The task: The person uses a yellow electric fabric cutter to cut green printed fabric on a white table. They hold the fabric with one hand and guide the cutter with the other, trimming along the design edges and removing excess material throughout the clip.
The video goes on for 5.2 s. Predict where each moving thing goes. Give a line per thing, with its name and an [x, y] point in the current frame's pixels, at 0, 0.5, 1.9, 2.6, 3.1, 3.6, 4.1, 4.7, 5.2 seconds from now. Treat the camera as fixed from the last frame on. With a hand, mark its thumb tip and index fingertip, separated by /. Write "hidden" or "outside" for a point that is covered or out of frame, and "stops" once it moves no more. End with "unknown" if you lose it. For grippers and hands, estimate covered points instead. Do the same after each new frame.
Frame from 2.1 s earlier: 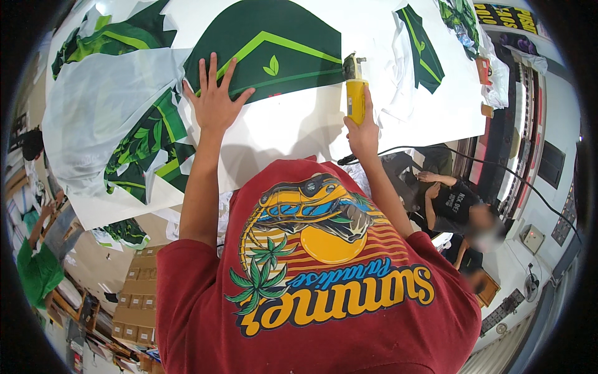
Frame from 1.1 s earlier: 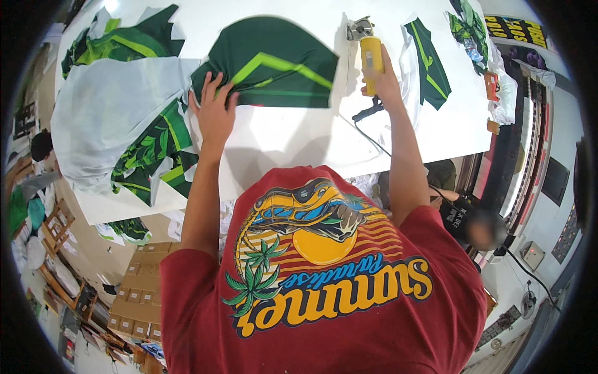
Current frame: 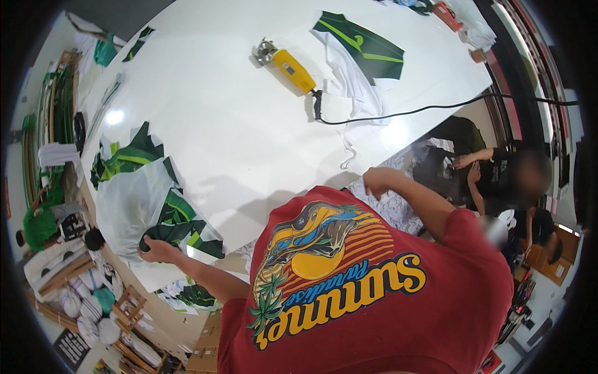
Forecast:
yellow electric fabric cutter: [290, 68] [290, 68] [290, 68] [290, 68] [284, 61] [318, 72] [397, 102] [379, 103] [351, 146]
green sleeve panel with white excess fabric: [360, 51] [378, 88] [199, 171] [208, 94] [214, 105] [239, 117] [275, 121] [283, 74] [265, 120]
left hand: [144, 234]/[138, 246] [290, 147]/[286, 133] [172, 182]/[172, 174] [105, 126]/[100, 117] [162, 130]/[150, 135] [230, 114]/[206, 110] [315, 126]/[323, 97] [284, 101]/[263, 78] [267, 150]/[239, 126]
right hand: [365, 183]/[365, 183] [373, 169]/[373, 163] [329, 191]/[325, 176] [261, 49]/[262, 42] [284, 74]/[298, 57] [320, 84]/[317, 78] [388, 118]/[394, 100] [378, 119]/[383, 93] [363, 172]/[357, 133]

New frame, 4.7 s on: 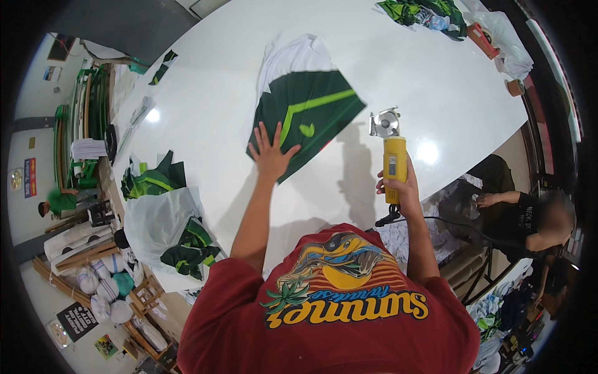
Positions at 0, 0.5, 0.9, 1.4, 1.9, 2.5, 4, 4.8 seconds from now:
yellow electric fabric cutter: [393, 159] [360, 202] [367, 229] [360, 220] [358, 213] [352, 209] [336, 194] [333, 232]
green sleeve panel with white excess fabric: [301, 114] [280, 163] [280, 164] [279, 166] [278, 167] [277, 168] [249, 204] hidden
left hand: [299, 147]/[279, 121] [281, 194]/[255, 168] [270, 202]/[248, 184] [268, 205]/[249, 188] unknown
right hand: [387, 181]/[400, 147] [368, 229]/[366, 190] [368, 253]/[374, 219] [361, 244]/[368, 211] [358, 237]/[365, 203] [344, 234]/[362, 200] [343, 223]/[339, 184] [340, 254]/[334, 223]

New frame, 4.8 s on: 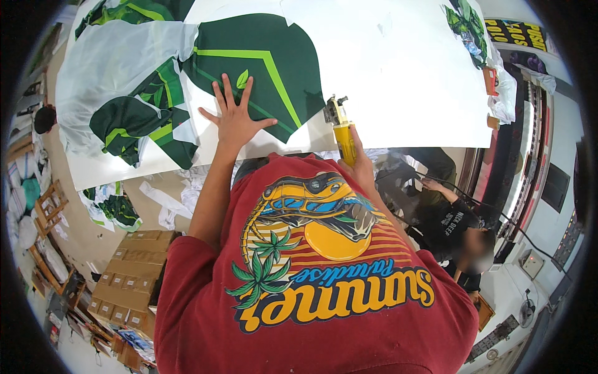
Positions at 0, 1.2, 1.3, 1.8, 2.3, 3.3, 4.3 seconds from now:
yellow electric fabric cutter: [343, 137] [338, 85] [338, 79] [331, 48] [316, 24] [273, 5] [226, 9]
right hand: [341, 163]/[355, 126] [339, 112]/[349, 72] [339, 107]/[350, 66] [342, 73]/[338, 32] [335, 45]/[315, 10] [300, 12]/outside [255, 14]/outside

